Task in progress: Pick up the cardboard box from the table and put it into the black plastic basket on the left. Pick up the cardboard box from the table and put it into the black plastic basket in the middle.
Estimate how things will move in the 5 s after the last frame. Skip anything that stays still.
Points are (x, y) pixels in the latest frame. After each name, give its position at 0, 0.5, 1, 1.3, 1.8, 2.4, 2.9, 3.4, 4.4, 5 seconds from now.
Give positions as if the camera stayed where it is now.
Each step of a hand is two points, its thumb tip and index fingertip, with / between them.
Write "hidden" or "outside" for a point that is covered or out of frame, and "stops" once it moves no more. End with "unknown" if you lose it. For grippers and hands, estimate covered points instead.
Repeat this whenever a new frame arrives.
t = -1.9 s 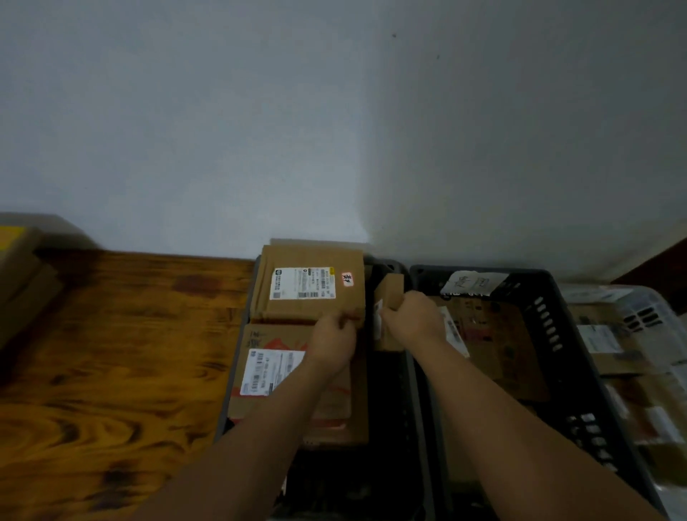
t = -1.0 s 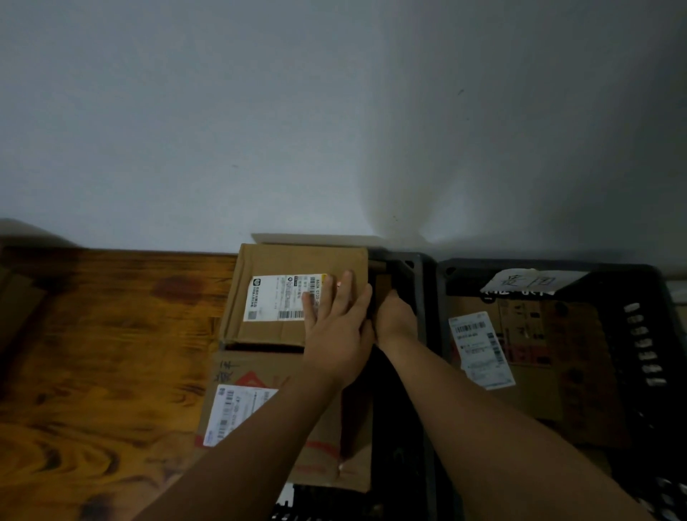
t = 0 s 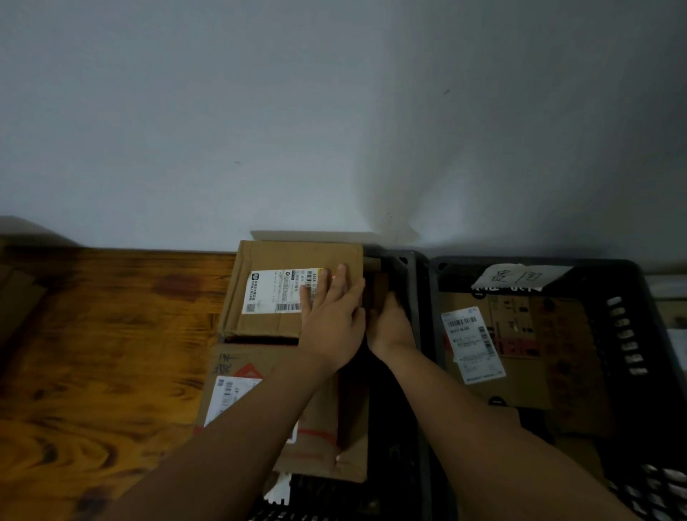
small narrow cardboard box: (379, 294) (381, 324) hidden hidden hidden hidden hidden hidden hidden hidden
left hand: (360, 304)/(361, 273) (322, 285)/(321, 253) (21, 418)/(20, 353) outside unknown
right hand: (369, 306)/(383, 294) (385, 252)/(400, 229) (52, 366)/(111, 288) outside unknown

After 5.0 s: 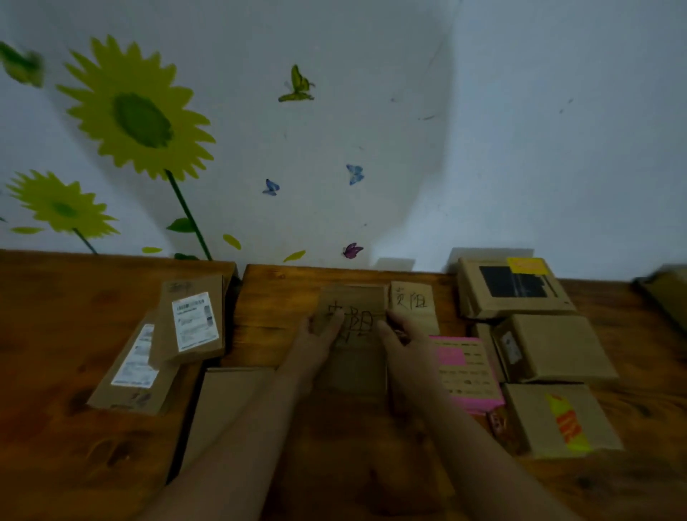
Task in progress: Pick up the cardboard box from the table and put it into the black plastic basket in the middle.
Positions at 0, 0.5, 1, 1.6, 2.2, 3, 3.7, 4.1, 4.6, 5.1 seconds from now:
taped cardboard box with large handwriting and white label: (352, 338) (422, 275) (452, 271) (464, 249) (463, 263) (509, 271) (572, 309) outside outside outside
left hand: (345, 310)/(331, 311) (377, 244)/(404, 266) (460, 246)/(439, 246) (417, 227)/(437, 237) (457, 244)/(442, 213) (503, 248)/(479, 212) (565, 282)/(541, 252) outside outside outside
right hand: (380, 320)/(382, 308) (460, 279)/(422, 277) (464, 277)/(470, 241) (507, 255)/(468, 244) (508, 253)/(487, 231) (574, 235)/(528, 218) (646, 282)/(583, 265) outside outside outside

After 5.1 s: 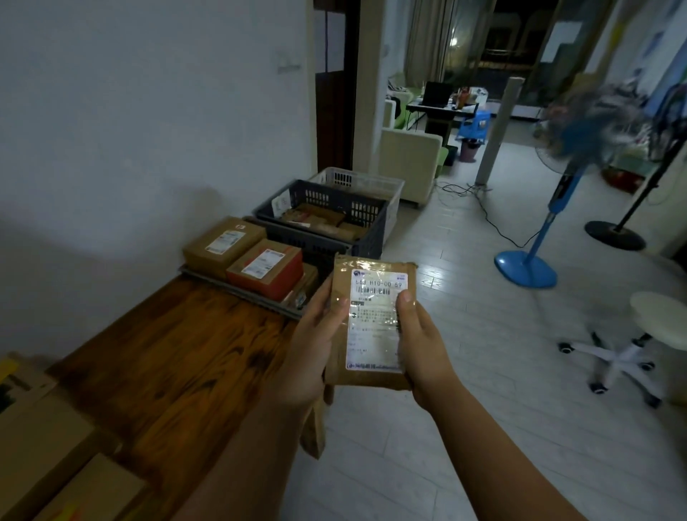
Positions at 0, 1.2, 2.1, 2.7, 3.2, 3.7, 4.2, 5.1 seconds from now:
taped cardboard box with large handwriting and white label: (371, 322) (405, 181) (354, 169) (335, 178) (340, 187) (342, 213) (342, 216) (342, 220)
left hand: (351, 301)/(356, 278) (396, 170)/(385, 171) (345, 171)/(329, 176) (334, 176)/(313, 187) (330, 208)/(325, 214) (346, 230)/(328, 227) (349, 229)/(329, 226) (345, 226)/(328, 225)
right hand: (406, 291)/(383, 294) (417, 163)/(406, 174) (360, 150)/(353, 164) (339, 182)/(327, 170) (341, 189)/(333, 185) (340, 219)/(337, 206) (341, 224)/(338, 206) (342, 224)/(337, 211)

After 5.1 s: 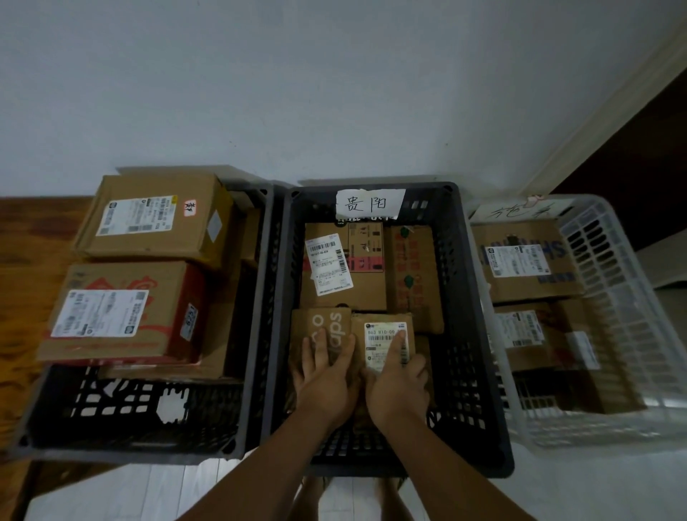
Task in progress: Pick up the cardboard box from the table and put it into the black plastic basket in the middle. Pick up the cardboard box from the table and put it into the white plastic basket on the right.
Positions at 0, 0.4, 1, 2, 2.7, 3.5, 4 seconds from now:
taped cardboard box with large handwriting and white label: (384, 354) (387, 361) (395, 409) hidden hidden hidden hidden
left hand: (366, 373)/(352, 332) (359, 374)/(351, 331) (300, 365)/(275, 320) outside outside outside outside
right hand: (366, 364)/(407, 329) (399, 362)/(409, 322) (337, 341)/(341, 297) outside outside outside outside

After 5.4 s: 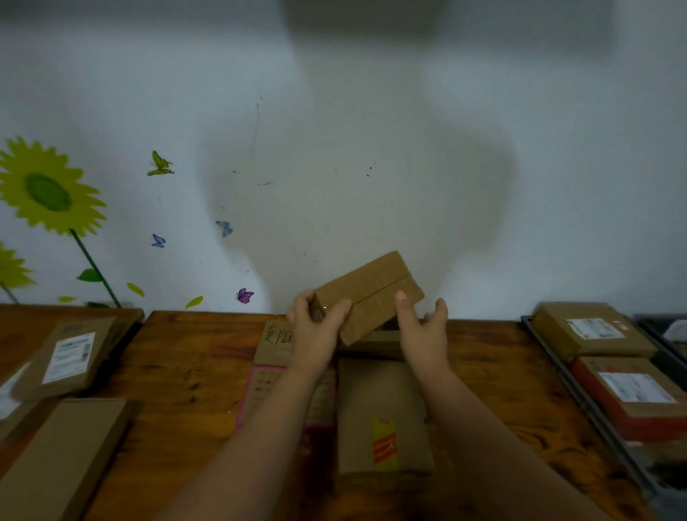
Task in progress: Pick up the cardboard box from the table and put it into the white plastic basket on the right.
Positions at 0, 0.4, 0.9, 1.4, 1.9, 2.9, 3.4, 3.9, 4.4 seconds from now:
cardboard box with yellow-cornered white label: (367, 298) (372, 280) (385, 273) (378, 279) (375, 284) (390, 305) (402, 309) (420, 312) (472, 330)
left hand: (350, 299)/(325, 291) (387, 311)/(350, 279) (353, 282)/(348, 279) (349, 298)/(340, 267) (344, 291)/(339, 255) (374, 276)/(372, 261) (385, 281)/(377, 259) (405, 282)/(385, 260) (448, 324)/(438, 290)
right hand: (395, 292)/(438, 297) (375, 265)/(420, 265) (395, 275)/(433, 265) (413, 275)/(448, 275) (425, 285)/(414, 273) (436, 280)/(420, 274) (440, 300)/(426, 280) (457, 302)/(443, 287) (507, 326)/(493, 312)

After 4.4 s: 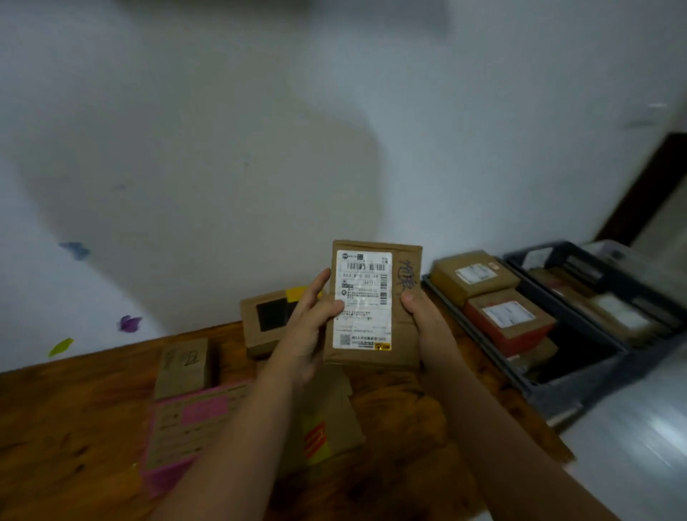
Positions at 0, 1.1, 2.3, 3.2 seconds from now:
cardboard box with yellow-cornered white label: (374, 305) outside outside outside
left hand: (345, 307)/(334, 274) outside outside outside
right hand: (397, 296)/(387, 285) outside outside outside

